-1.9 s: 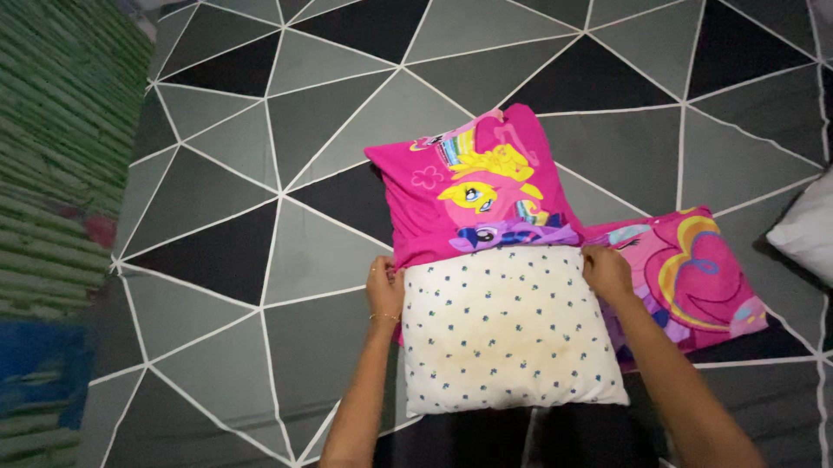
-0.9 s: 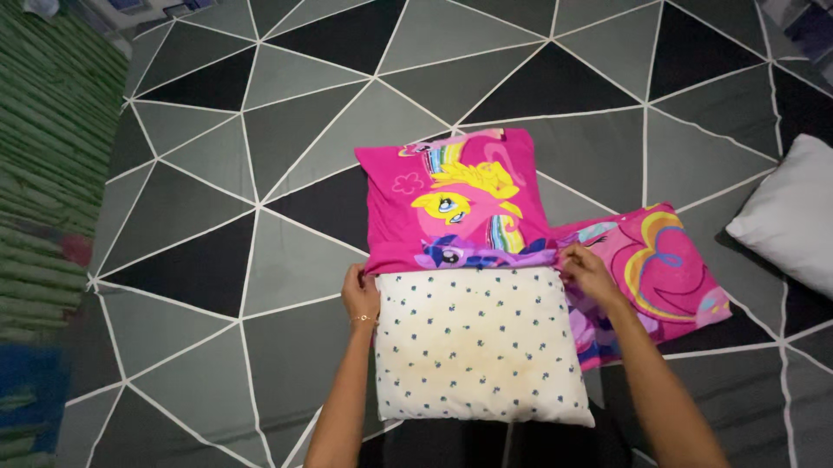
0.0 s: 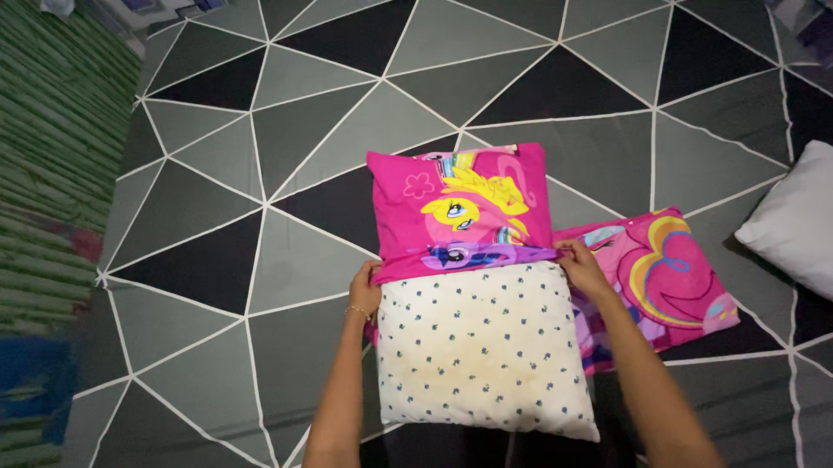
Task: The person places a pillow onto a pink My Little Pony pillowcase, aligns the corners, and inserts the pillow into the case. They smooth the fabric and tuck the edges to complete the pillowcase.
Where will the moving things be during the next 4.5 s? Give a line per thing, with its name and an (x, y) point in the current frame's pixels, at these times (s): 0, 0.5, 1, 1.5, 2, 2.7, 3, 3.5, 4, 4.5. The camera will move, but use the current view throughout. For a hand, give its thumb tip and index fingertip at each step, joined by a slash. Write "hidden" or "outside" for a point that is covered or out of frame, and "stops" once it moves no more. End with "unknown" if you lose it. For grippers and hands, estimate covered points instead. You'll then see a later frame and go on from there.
white pillow with blue dots: (482, 346) (478, 345) (471, 346) (466, 343) (461, 335) (478, 337) (477, 346) (460, 342) (469, 348) (470, 337)
pink pillowcase with yellow and purple ponies: (462, 214) (456, 211) (464, 210) (462, 208) (464, 197) (461, 201) (471, 203) (444, 202) stops
left hand: (379, 275)/(382, 266) (387, 282)/(387, 265) (398, 278)/(407, 273) (408, 282)/(410, 282) (405, 277)/(411, 270) (443, 315)/(449, 310) (420, 302)/(409, 288) (397, 266)/(390, 259) (381, 296)/(376, 293) (377, 300)/(373, 290)
right hand: (554, 257)/(551, 243) (548, 265)/(543, 250) (461, 291)/(456, 278) (425, 272)/(433, 235) (454, 230)/(449, 222) (457, 228)/(458, 218) (438, 249)/(439, 234) (478, 250)/(478, 240) (543, 256)/(536, 238) (553, 252)/(555, 240)

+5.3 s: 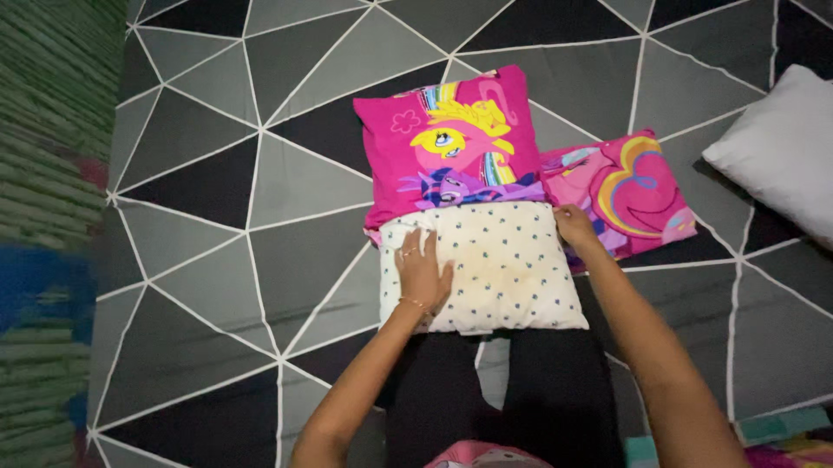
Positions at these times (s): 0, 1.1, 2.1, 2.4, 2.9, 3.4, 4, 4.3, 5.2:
white pillow with blue dots: (479, 268) (460, 219) (447, 222) (449, 231) (429, 230) (426, 226) (429, 232) (427, 226) (431, 193)
pink pillowcase with yellow and purple ponies: (452, 149) (448, 151) (442, 154) (446, 165) (439, 161) (438, 155) (439, 157) (440, 149) (451, 146)
left hand: (452, 265)/(432, 231) (448, 224)/(458, 195) (449, 218)/(460, 191) (452, 209)/(463, 195) (459, 213)/(469, 203) (463, 223)/(471, 219) (467, 255)/(483, 229) (450, 277)/(446, 265) (443, 253)/(441, 233)
right hand: (553, 209)/(551, 213) (496, 239)/(481, 223) (506, 266)/(499, 256) (498, 264)/(489, 234) (503, 246)/(483, 228) (500, 239)/(487, 225) (500, 239)/(496, 229) (508, 214)/(504, 206) (501, 229)/(498, 206)

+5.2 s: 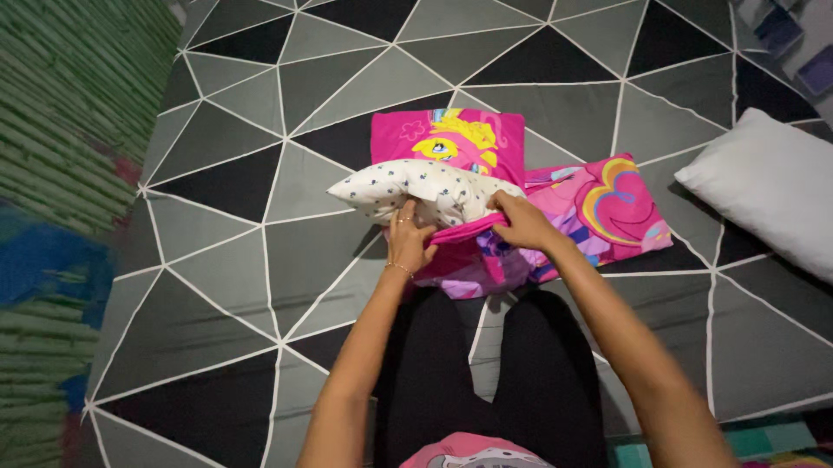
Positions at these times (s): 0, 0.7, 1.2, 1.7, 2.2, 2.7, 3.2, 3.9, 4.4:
white pillow with blue dots: (427, 190) (429, 199) (449, 203) (460, 212) (450, 224) (444, 229) (443, 221) (447, 219) (443, 211)
pink pillowcase with yellow and purple ponies: (449, 146) (444, 152) (456, 148) (462, 153) (452, 161) (445, 167) (444, 160) (445, 167) (448, 159)
left hand: (434, 250)/(434, 231) (437, 259)/(426, 240) (415, 263)/(400, 256) (411, 265)/(411, 251) (407, 280)/(404, 267) (401, 273)/(393, 279) (405, 267)/(401, 257) (414, 239)/(409, 241) (410, 249)/(405, 255)
right hand: (493, 226)/(491, 205) (417, 214)/(387, 191) (443, 221)/(421, 219) (454, 252)/(451, 251) (431, 303)/(418, 266) (429, 269)/(422, 254) (472, 280)/(475, 245) (477, 259)/(466, 254) (458, 242)/(450, 230)

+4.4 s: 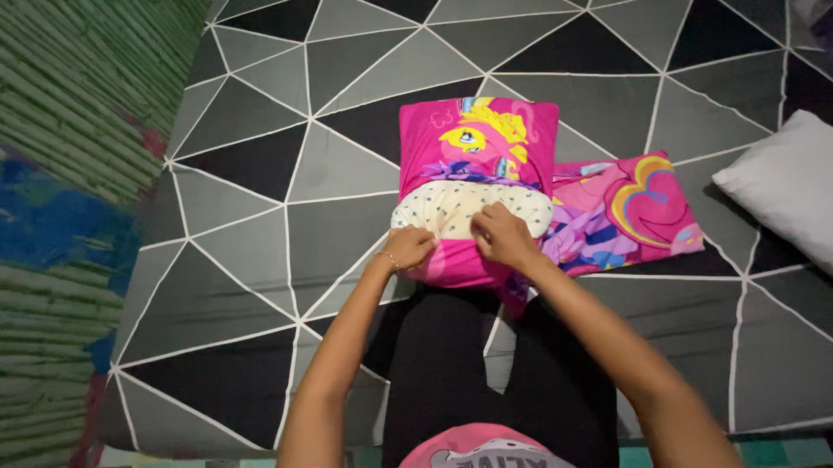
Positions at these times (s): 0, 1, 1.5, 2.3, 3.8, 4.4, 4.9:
white pillow with blue dots: (469, 208) (475, 214) (477, 210) (475, 212) (474, 236) (491, 230) (483, 248)
pink pillowcase with yellow and purple ponies: (476, 156) (479, 172) (481, 178) (477, 176) (477, 202) (498, 201) (488, 218)
left hand: (432, 243)/(427, 250) (427, 237)/(424, 236) (431, 232)/(430, 236) (496, 244)/(499, 240) (444, 212)/(442, 196) (414, 203)/(420, 190) (405, 236)/(398, 227)
right hand: (482, 239)/(475, 227) (460, 245)/(447, 245) (472, 237)/(482, 240) (526, 258)/(538, 247) (514, 213)/(521, 203) (578, 234)/(584, 218) (572, 249)/(578, 233)

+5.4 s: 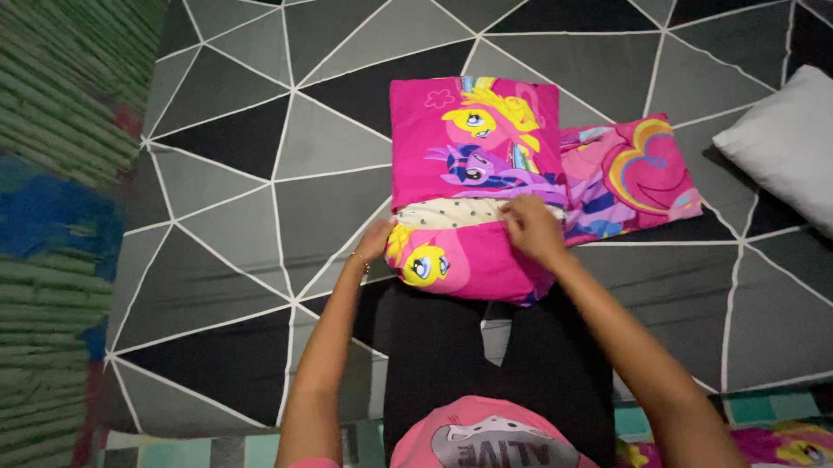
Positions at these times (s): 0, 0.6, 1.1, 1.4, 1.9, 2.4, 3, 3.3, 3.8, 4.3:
white pillow with blue dots: (469, 212) (508, 204) (546, 203) (452, 195) (476, 201) (490, 215) (469, 219) (468, 236) (478, 242) (495, 247)
pink pillowcase with yellow and purple ponies: (476, 186) (484, 180) (482, 193) (486, 185) (493, 184) (494, 194) (507, 214) (514, 222) (518, 215) (547, 209)
left hand: (398, 218)/(401, 227) (391, 223)/(391, 228) (403, 206)/(395, 205) (396, 213)/(391, 215) (422, 231)/(407, 219) (410, 244)/(403, 213) (391, 168)/(404, 150) (399, 177)/(406, 166) (426, 187)/(420, 190) (441, 182)/(436, 183)
right hand: (506, 218)/(505, 212) (432, 219)/(441, 213) (450, 184)/(462, 180) (448, 232)/(448, 228) (500, 147)/(502, 152) (551, 184)/(557, 185) (562, 272)/(562, 281) (545, 279)/(551, 290) (448, 196)/(434, 191) (447, 199)/(445, 192)

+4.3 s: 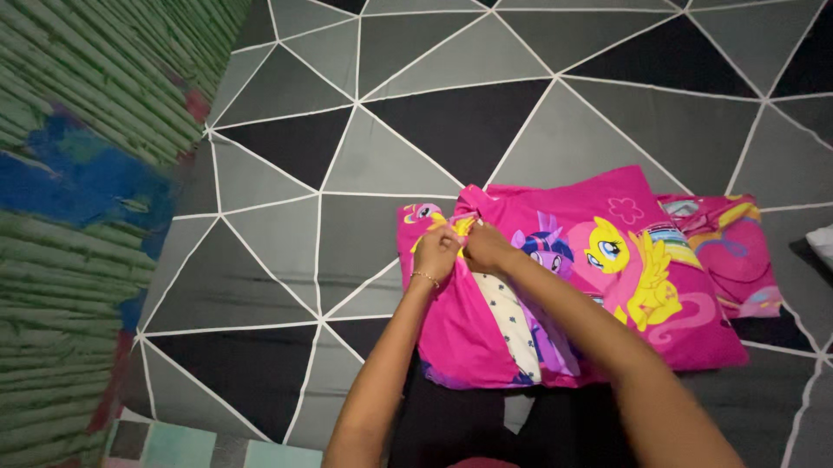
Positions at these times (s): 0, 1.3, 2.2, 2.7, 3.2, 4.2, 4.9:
white pillow with blue dots: (508, 315) (512, 296) (484, 283) (486, 312) (473, 301) hidden hidden
pink pillowcase with yellow and purple ponies: (566, 283) (546, 268) (535, 273) (535, 275) (520, 258) (520, 241) (522, 245)
left hand: (461, 240)/(455, 240) (394, 285)/(388, 288) (455, 219)/(446, 212) (482, 214)/(479, 214) (421, 237)/(418, 230) (401, 262)/(406, 277) (407, 260)/(395, 260)
right hand: (465, 257)/(464, 249) (482, 210)/(482, 204) (483, 223)/(490, 211) (475, 222)/(471, 220) (471, 254)/(467, 238) (478, 239)/(471, 251) (483, 253)/(492, 246)

